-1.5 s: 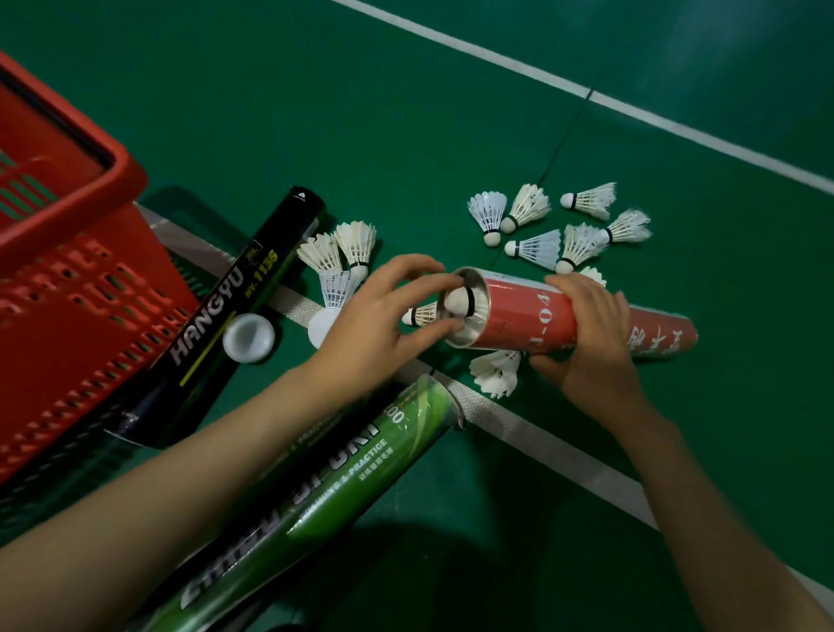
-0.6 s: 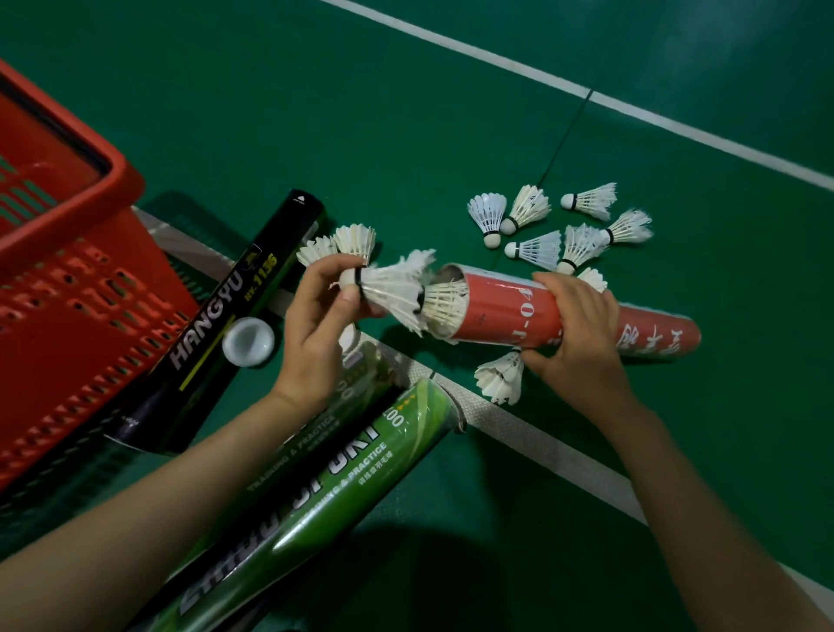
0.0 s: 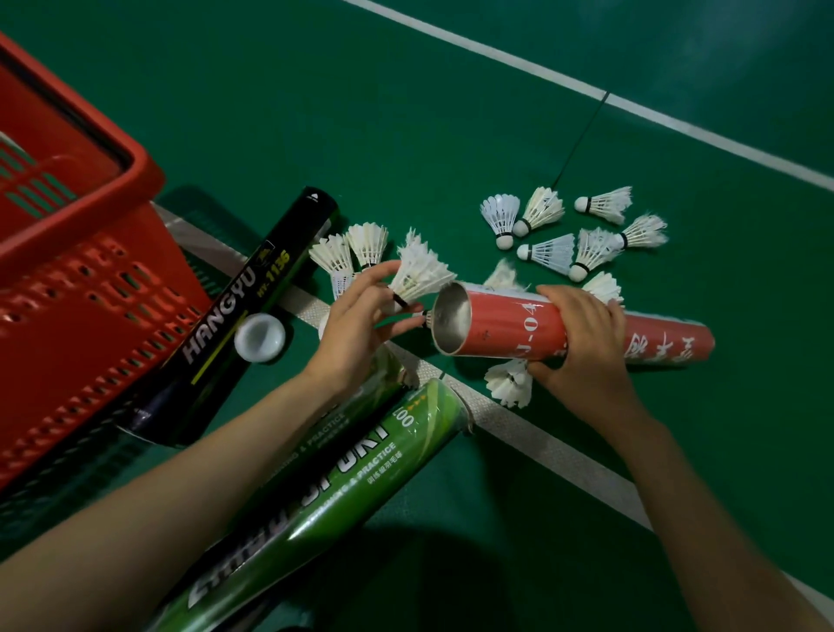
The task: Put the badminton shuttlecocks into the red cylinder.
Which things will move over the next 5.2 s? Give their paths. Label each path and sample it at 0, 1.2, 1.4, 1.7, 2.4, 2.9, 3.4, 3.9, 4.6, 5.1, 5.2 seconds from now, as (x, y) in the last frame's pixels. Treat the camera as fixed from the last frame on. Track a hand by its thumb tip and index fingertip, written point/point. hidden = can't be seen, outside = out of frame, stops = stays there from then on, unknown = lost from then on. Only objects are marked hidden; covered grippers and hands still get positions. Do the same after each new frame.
red shuttlecock tube: (571, 330) (599, 316) (597, 317) (595, 317) (594, 316) (601, 315) (598, 313) (593, 319) stops
ragged white feather shuttlecock: (417, 274) (454, 294) (451, 284) (453, 278) (463, 296) (464, 292) (461, 285) (478, 294) stops
white feather shuttlecock: (503, 278) (514, 343) stops
left hand: (392, 295)/(407, 268) (458, 323)/(452, 270) (464, 304)/(468, 243) (469, 300)/(447, 232) (469, 302)/(466, 267) (484, 312)/(469, 244) (474, 300)/(463, 256) (478, 306)/(478, 263) (465, 302)/(468, 264) (465, 302)/(468, 274) (466, 294)/(474, 261)
right hand: (526, 363)/(538, 288) (549, 348)/(574, 271) (546, 352)/(568, 277) (544, 351)/(568, 275) (544, 350)/(567, 274) (546, 344)/(571, 272) (540, 340)/(568, 269) (536, 352)/(561, 276) stops

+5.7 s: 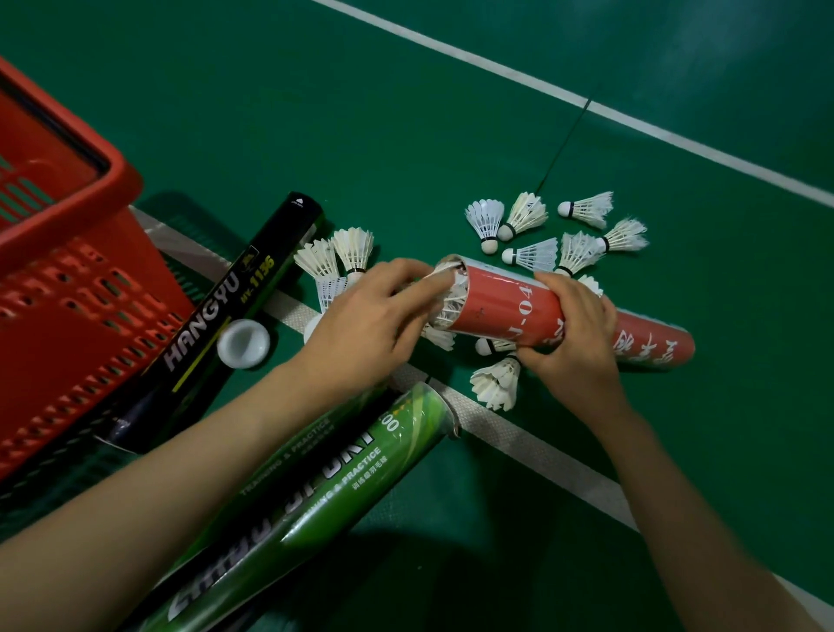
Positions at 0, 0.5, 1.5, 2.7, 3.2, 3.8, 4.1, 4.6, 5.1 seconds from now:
red shuttlecock tube: (563, 319) (558, 318) (562, 311) (545, 316) (538, 325) stops
white recessed tube cap: (242, 344) (242, 344) (242, 344) (242, 344) (242, 344) (242, 344) (242, 344) (255, 349) (264, 352)
white flat tube lid: (313, 330) (313, 330) (313, 330) (313, 330) (313, 330) (329, 313) (350, 300) (304, 363) (304, 363)
ragged white feather shuttlecock: (450, 297) (439, 297) (455, 294) (433, 294) (417, 308) (417, 310) stops
left hand: (433, 304)/(446, 271) (424, 307)/(439, 282) (437, 300)/(439, 282) (401, 280)/(395, 273) (301, 359)/(302, 314) (341, 310)/(331, 284) (364, 295)/(365, 275) (250, 352)/(268, 312) (240, 372)/(239, 351)
right hand: (513, 348)/(535, 277) (507, 345)/(527, 277) (515, 339)/(538, 269) (500, 345)/(521, 274) (496, 354)/(502, 283) (495, 358)/(503, 285) stops

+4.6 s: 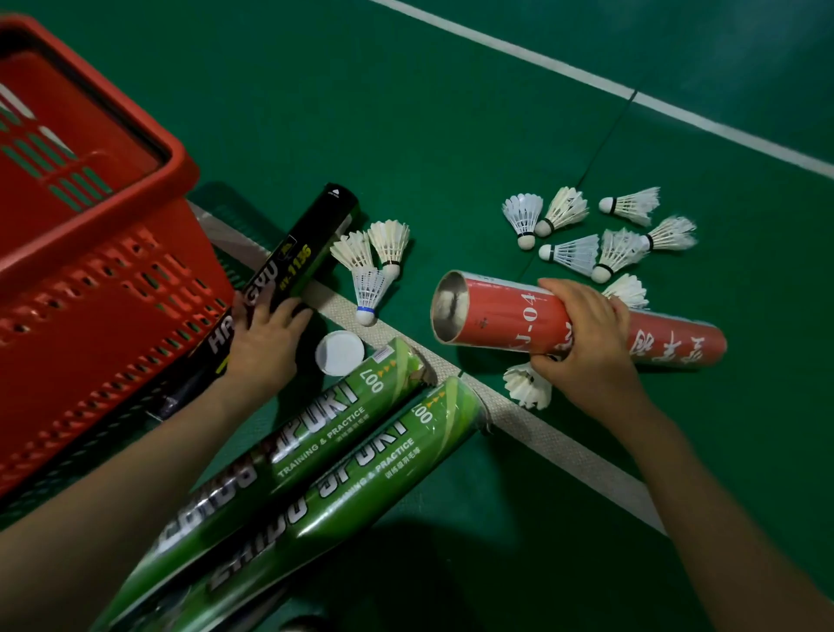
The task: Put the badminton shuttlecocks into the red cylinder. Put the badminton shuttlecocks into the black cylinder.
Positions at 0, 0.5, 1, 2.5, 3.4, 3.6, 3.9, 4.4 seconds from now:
red shuttlecock tube: (577, 326) (578, 326) (579, 326) (600, 379) (472, 521) (462, 520) (452, 490) (452, 490)
white recessed tube cap: (293, 337) (302, 340) (416, 292) hidden hidden hidden hidden hidden
green shuttlecock tube: (335, 499) (335, 499) (335, 499) (335, 499) (335, 499) (335, 499) (307, 511) (305, 503)
green shuttlecock tube: (276, 465) (276, 465) (276, 465) (276, 465) (276, 465) (276, 465) (290, 433) (267, 444)
left hand: (288, 339)/(305, 301) (278, 359)/(277, 338) (425, 294)/(433, 261) (527, 469)/(503, 389) (513, 551)/(490, 465) (504, 527)/(494, 456) (458, 379)/(459, 374) (295, 294)/(271, 241)
right hand: (533, 357)/(539, 283) (534, 358)/(541, 284) (532, 360)/(541, 285) (548, 451)/(511, 370) (542, 501)/(506, 426) (536, 508)/(503, 433) (491, 418)/(478, 382) (426, 361)/(421, 341)

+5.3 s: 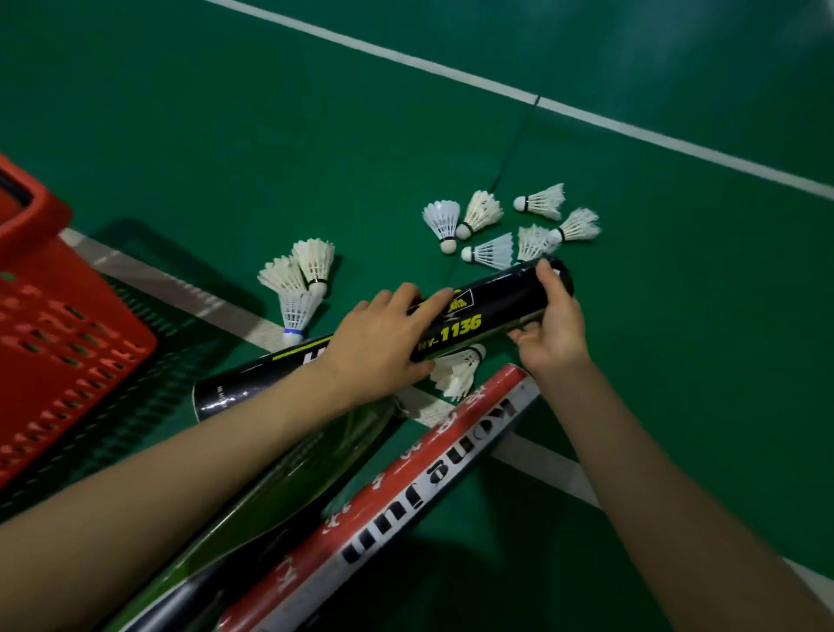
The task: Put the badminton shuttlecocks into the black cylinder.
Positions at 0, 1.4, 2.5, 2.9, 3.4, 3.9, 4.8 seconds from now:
black shuttlecock tube: (388, 341) (575, 373) (582, 408) (577, 399) (562, 373) (599, 354) (616, 386)
white feather shuttlecock: (387, 327) (387, 327) (399, 327) (398, 283) hidden hidden hidden
white plastic shuttlecock: (489, 251) (489, 251) (489, 251) (489, 251) (489, 251) (489, 251) (462, 255)
left hand: (439, 357)/(450, 277) (464, 294)/(446, 287) (379, 352)/(400, 297) (415, 293)/(393, 250) (434, 256)/(435, 246) (465, 276)/(463, 251) (454, 237)/(449, 231)
right hand: (529, 264)/(532, 280) (511, 336)/(533, 297) (488, 388)/(508, 319) (497, 388)/(514, 319) (490, 371)/(512, 300) (520, 330)/(548, 284) (529, 369)/(561, 309)

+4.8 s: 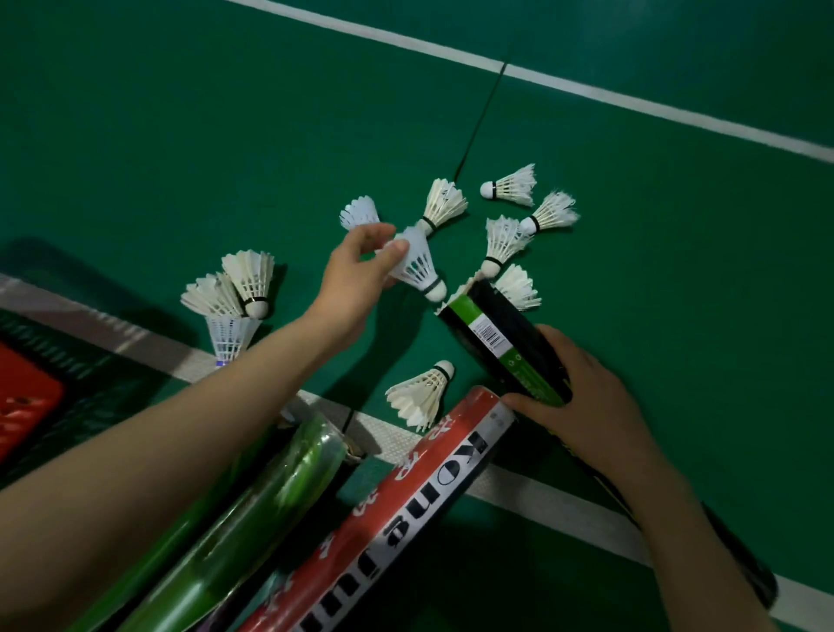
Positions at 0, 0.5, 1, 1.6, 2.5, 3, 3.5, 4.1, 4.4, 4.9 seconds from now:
black shuttlecock tube: (602, 435) (584, 432) (596, 448) (586, 433) (554, 348) (550, 389) (590, 414) (612, 383) (599, 379) (678, 286)
white feather shuttlecock: (421, 394) (421, 394) (429, 390) (415, 288) hidden hidden hidden hidden hidden hidden
white plastic shuttlecock: (361, 215) (361, 215) (361, 215) (361, 215) (363, 246) (336, 267) hidden hidden hidden hidden
white feather shuttlecock: (442, 205) (442, 205) (442, 205) (442, 205) (442, 205) (442, 205) (442, 205) (454, 204) (451, 209) (473, 111)
left hand: (404, 243)/(400, 235) (421, 282)/(450, 274) (445, 403)/(412, 385) (417, 307)/(426, 260) (361, 244)/(359, 231) (346, 269)/(344, 232) (435, 268)/(452, 253) (433, 221)/(456, 178) (443, 198)/(426, 200) (450, 118)/(461, 119)
right hand: (501, 398)/(536, 320) (482, 410)/(509, 323) (493, 414)/(525, 333) (486, 402)/(519, 320) (455, 319)/(480, 257) (448, 375)/(474, 283) (480, 397)/(501, 310) (509, 334)/(549, 271) (500, 336)/(543, 267) (564, 291)/(613, 187)

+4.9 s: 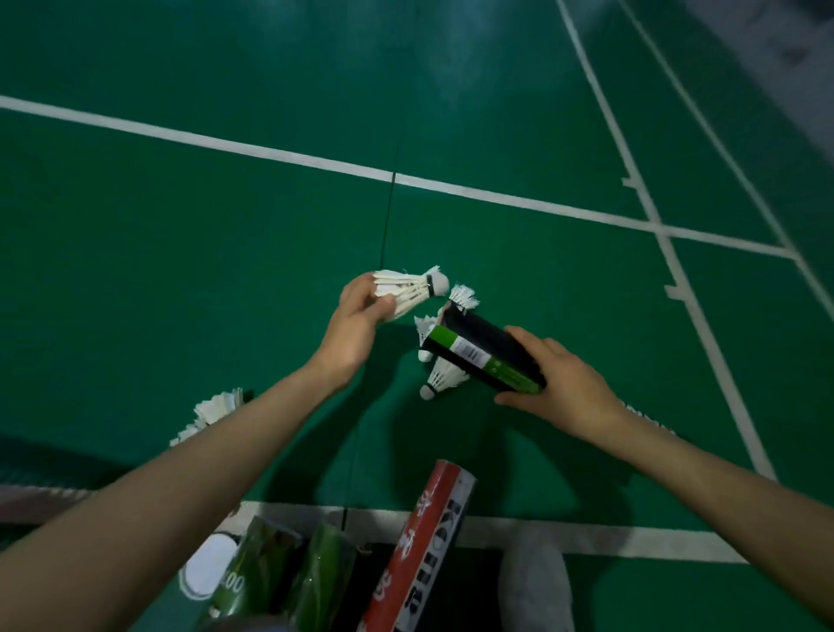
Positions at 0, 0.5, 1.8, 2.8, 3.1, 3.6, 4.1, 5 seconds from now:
black shuttlecock tube: (554, 387) (535, 391) (564, 440) (556, 375) (551, 378) (559, 404) (569, 422) (562, 400)
white feather shuttlecock: (409, 289) (443, 305) hidden hidden hidden hidden hidden hidden
white feather shuttlecock: (426, 335) hidden (459, 340) hidden hidden hidden hidden hidden
white feather shuttlecock: (424, 283) (424, 283) (424, 283) (425, 272) (432, 277) (467, 309) (495, 320) hidden
left hand: (397, 301)/(402, 294) (452, 302)/(438, 292) (475, 351)/(465, 303) (422, 289)/(437, 274) (435, 272)/(426, 274) (472, 312)/(457, 316) (503, 321)/(497, 306) (455, 313)/(465, 292)
right hand: (492, 399)/(505, 324) (486, 392)/(503, 333) (502, 425)/(525, 368) (514, 360)/(534, 325) (509, 365)/(531, 326) (504, 392)/(525, 338) (512, 409)/(535, 354) (521, 379)/(542, 342)

